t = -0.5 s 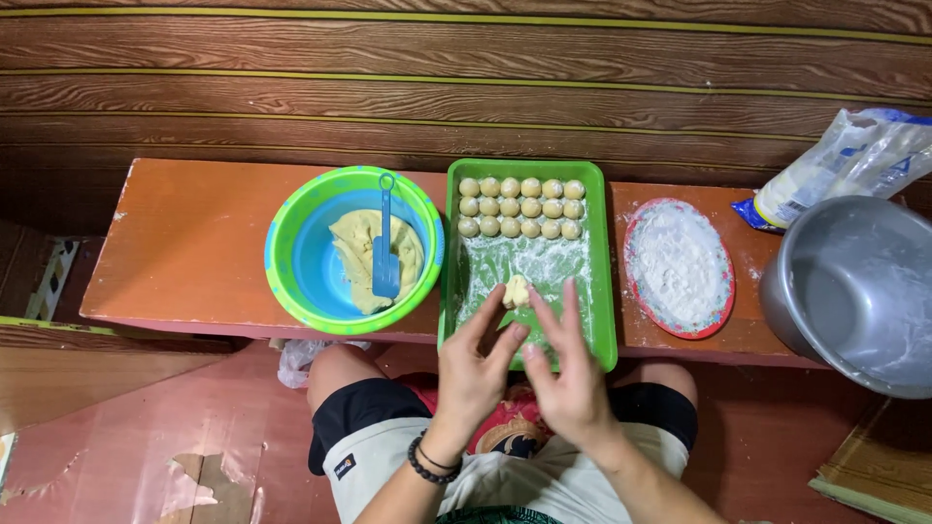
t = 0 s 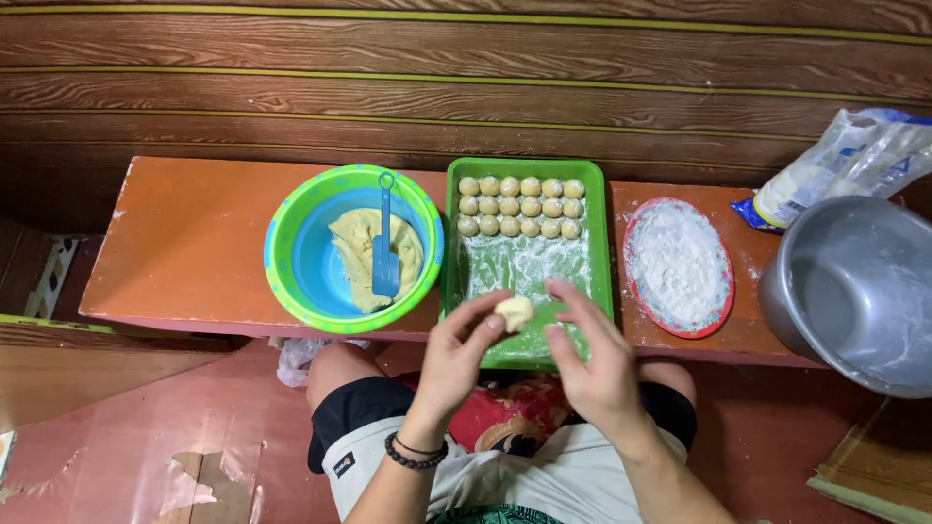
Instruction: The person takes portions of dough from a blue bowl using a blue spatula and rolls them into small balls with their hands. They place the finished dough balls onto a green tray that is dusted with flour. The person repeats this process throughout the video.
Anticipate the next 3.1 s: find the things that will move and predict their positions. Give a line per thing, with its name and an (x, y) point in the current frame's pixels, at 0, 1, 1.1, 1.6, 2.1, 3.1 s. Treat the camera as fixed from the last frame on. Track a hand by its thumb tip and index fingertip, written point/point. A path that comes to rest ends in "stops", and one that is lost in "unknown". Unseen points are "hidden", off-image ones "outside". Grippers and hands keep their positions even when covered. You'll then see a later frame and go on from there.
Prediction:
left hand: (498, 319)/(507, 294) (458, 307)/(514, 275) (474, 323)/(533, 285) (508, 317)/(530, 274) (510, 314)/(553, 292) (549, 342)/(580, 332)
right hand: (552, 332)/(562, 285) (461, 462)/(456, 358) (466, 447)/(465, 335) (467, 415)/(466, 327) (479, 414)/(481, 328) (523, 352)/(528, 291)

